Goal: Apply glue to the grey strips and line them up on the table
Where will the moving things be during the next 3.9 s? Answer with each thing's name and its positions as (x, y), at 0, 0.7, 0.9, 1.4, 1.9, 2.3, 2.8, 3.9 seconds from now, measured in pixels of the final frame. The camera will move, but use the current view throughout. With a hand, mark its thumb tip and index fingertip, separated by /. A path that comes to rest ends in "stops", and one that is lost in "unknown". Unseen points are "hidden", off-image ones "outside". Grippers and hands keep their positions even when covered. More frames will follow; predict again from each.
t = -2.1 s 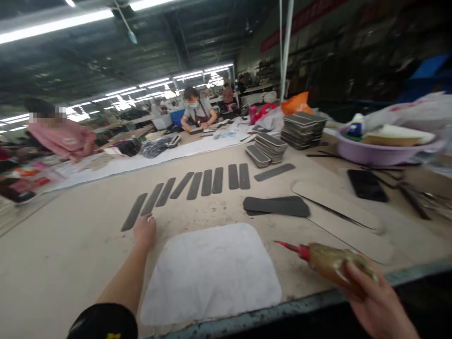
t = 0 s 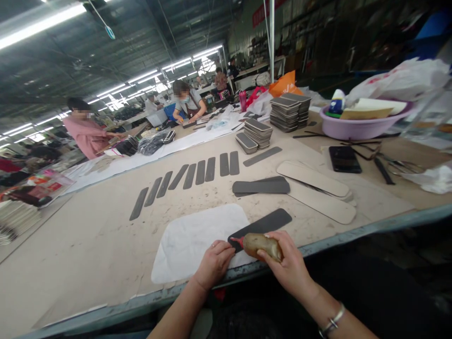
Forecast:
glue bottle with red nozzle: (260, 247) (312, 227) (318, 227) (265, 245) (274, 251) (322, 235) (283, 246) (331, 229)
right hand: (264, 250)/(267, 238) (314, 230)/(324, 222) (317, 229)/(329, 222) (269, 247)/(274, 235) (276, 256)/(281, 243) (322, 238)/(332, 228) (287, 251)/(290, 238) (331, 230)/(343, 223)

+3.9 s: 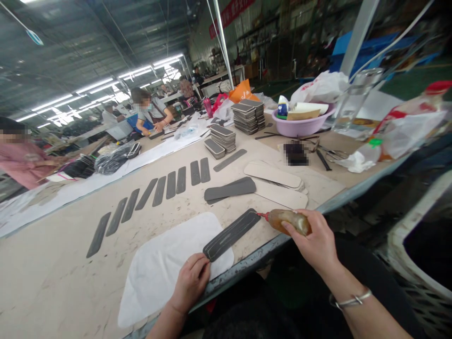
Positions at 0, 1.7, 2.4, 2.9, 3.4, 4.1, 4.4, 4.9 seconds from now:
glue bottle with red nozzle: (287, 221) hidden hidden hidden (258, 229) (276, 224) (281, 223) (275, 227)
grey rounded strip: (232, 234) (103, 275) (67, 280) (78, 258) (78, 252) stops
grey rounded strip: (230, 190) (230, 190) (230, 190) (230, 190) (230, 190) (234, 188) (232, 188) (233, 229)
left hand: (207, 265)/(211, 262) (69, 325)/(77, 321) (59, 309)/(65, 307) (77, 280)/(77, 280) (89, 257)/(95, 247) (221, 197)/(220, 196) (218, 192)/(217, 195) (223, 252)/(220, 250)

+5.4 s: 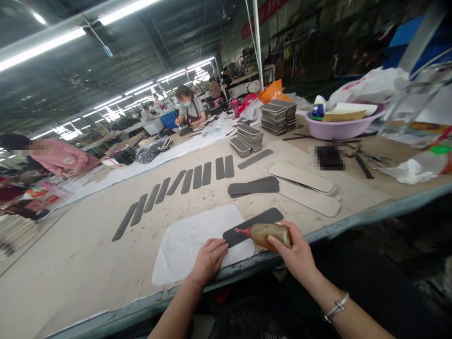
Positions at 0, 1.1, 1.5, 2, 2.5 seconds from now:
glue bottle with red nozzle: (268, 235) (296, 223) (286, 227) (254, 242) (285, 238)
right hand: (272, 237)/(278, 226) (295, 225)/(304, 217) (286, 231)/(294, 221) (257, 243)/(261, 233) (285, 239)/(291, 229)

